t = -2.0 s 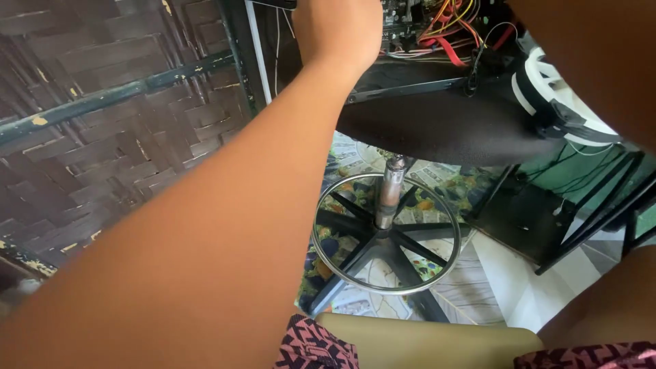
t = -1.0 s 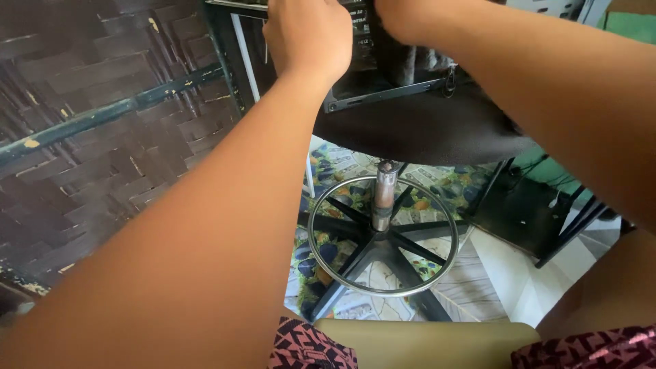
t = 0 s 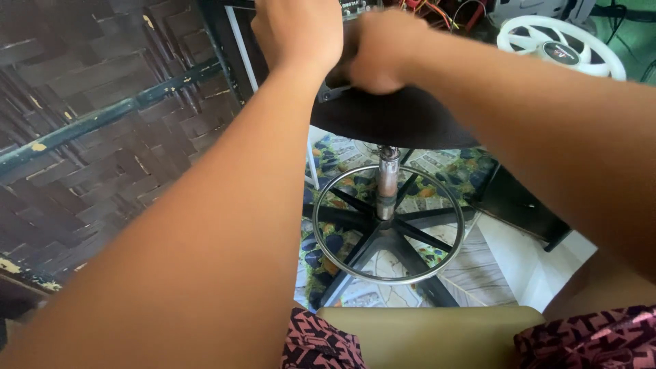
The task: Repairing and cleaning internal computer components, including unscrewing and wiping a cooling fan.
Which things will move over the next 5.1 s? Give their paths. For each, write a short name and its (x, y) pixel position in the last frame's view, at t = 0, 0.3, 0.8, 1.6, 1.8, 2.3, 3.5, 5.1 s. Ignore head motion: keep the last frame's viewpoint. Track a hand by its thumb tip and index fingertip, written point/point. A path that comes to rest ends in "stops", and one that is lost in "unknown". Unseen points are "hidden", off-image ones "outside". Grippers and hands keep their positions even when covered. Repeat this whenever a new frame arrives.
gray cleaning cloth: (345, 51) (347, 42) (342, 49) (333, 59) stops
left hand: outside outside (369, 3)/outside outside outside outside outside outside
right hand: (344, 58)/(352, 42) (342, 63)/(335, 51) (364, 59)/(355, 49) outside outside outside outside outside

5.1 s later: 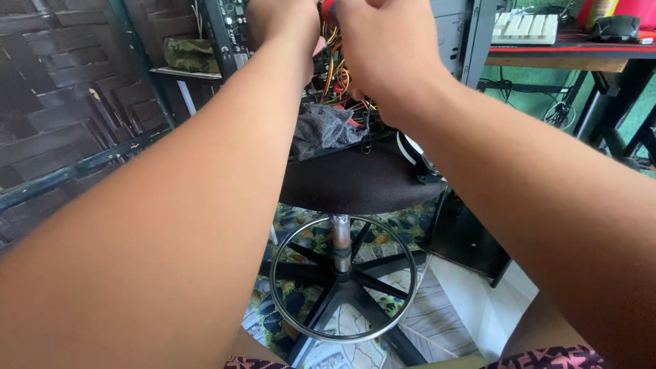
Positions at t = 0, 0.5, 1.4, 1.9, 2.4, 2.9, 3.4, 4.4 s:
red and blue screwdriver: (329, 10) (336, 19) outside outside outside outside outside outside
left hand: outside outside (289, 12)/outside (276, 12)/outside (268, 16)/outside stops
right hand: outside/(339, 33) (356, 36)/(354, 47) outside/(350, 5) outside outside outside outside outside

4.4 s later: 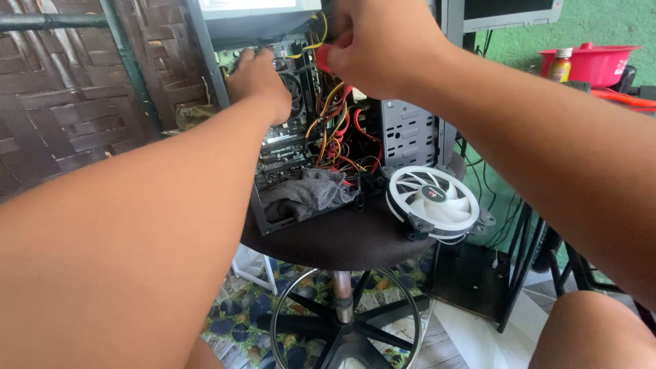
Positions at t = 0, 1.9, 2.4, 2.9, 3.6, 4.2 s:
red and blue screwdriver: (325, 57) (328, 55) (330, 51) (335, 55) (340, 70) (338, 71)
left hand: (275, 97)/(265, 58) (273, 90)/(269, 60) (275, 88)/(269, 65) (287, 71)/(282, 67) (323, 62)/(330, 65) (322, 58)/(330, 69)
right hand: (337, 48)/(355, 44) (339, 58)/(346, 44) (358, 51)/(352, 43) (373, 59)/(362, 51) (361, 77)/(370, 92) (348, 65)/(370, 57)

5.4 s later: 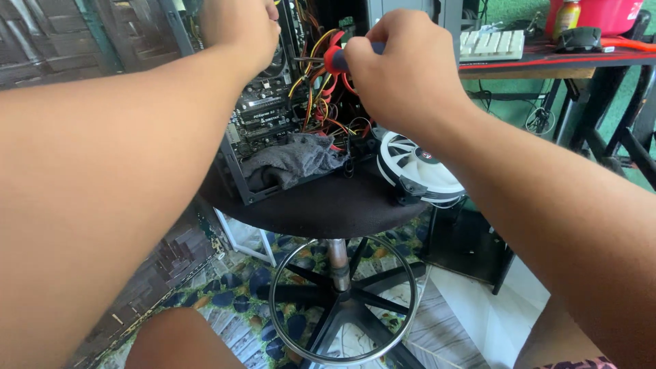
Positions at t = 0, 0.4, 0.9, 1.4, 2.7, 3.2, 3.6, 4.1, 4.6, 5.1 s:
red and blue screwdriver: (337, 59) (341, 63) (339, 67) (335, 75) (327, 59) (321, 56) (322, 60) (318, 59) (316, 51) (320, 49)
left hand: (271, 20)/(270, 19) (268, 17)/(269, 17) (278, 54)/(270, 53) (301, 64)/(309, 76) (278, 95)/(250, 82) (281, 100)/(245, 81) (282, 99)/(247, 85) (287, 98)/(252, 86) stops
right hand: (360, 43)/(375, 50) (362, 49)/(375, 56) (362, 54)/(373, 60) (351, 59)/(364, 69) (344, 61)/(344, 40) (340, 66)/(347, 50) (347, 55)/(356, 51) (334, 30)/(351, 18) (329, 22)/(356, 22) (341, 36)/(360, 24)

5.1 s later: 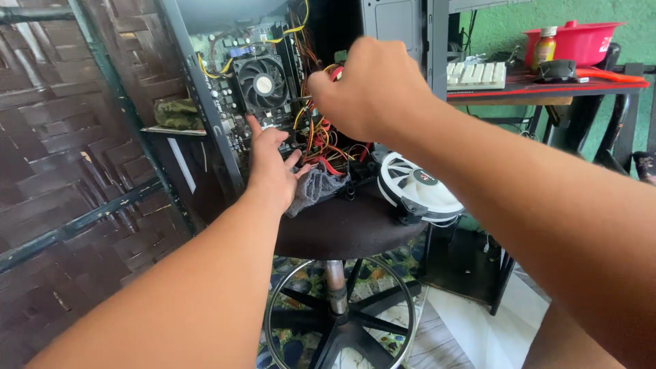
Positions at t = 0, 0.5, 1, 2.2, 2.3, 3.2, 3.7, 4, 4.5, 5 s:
red and blue screwdriver: (314, 93) (318, 92) (317, 101) (327, 88) (323, 93) (323, 85) (329, 88) stops
right hand: (333, 81)/(350, 70) (326, 93)/(337, 73) (338, 86)/(353, 81) (337, 89)/(331, 68) (321, 78)/(343, 70) (331, 70)/(353, 45) (342, 67)/(373, 68) (335, 84)/(346, 52) (338, 89)/(355, 64) (342, 82)/(362, 68)

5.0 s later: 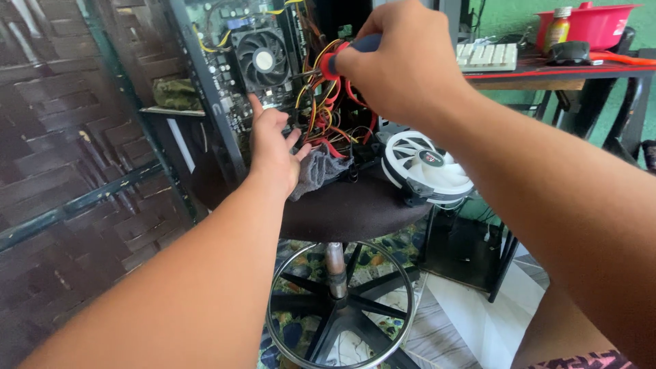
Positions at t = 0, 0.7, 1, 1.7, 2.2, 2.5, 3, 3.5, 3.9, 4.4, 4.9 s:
red and blue screwdriver: (331, 65) (339, 79) (342, 78) (333, 66) (300, 96) (284, 97) (284, 96) (272, 91) (280, 88) (275, 87) (283, 90)
left hand: (282, 113)/(249, 96) (289, 94)/(293, 89) (287, 92)/(288, 87) (273, 98)/(280, 88) (257, 103)/(242, 83) (270, 114)/(246, 87) (273, 124)/(246, 90) (276, 111)/(260, 97) (281, 129)/(249, 96) (280, 132)/(249, 96) (242, 102)/(270, 108)
right hand: (344, 60)/(364, 46) (360, 46)/(377, 61) (367, 45)/(379, 62) (363, 44)/(367, 62) (316, 83)/(333, 88) (290, 76)/(316, 79) (305, 74)/(282, 93) (288, 112)/(288, 90) (291, 92)/(304, 76) (289, 91)/(292, 74) (302, 105)/(288, 79)

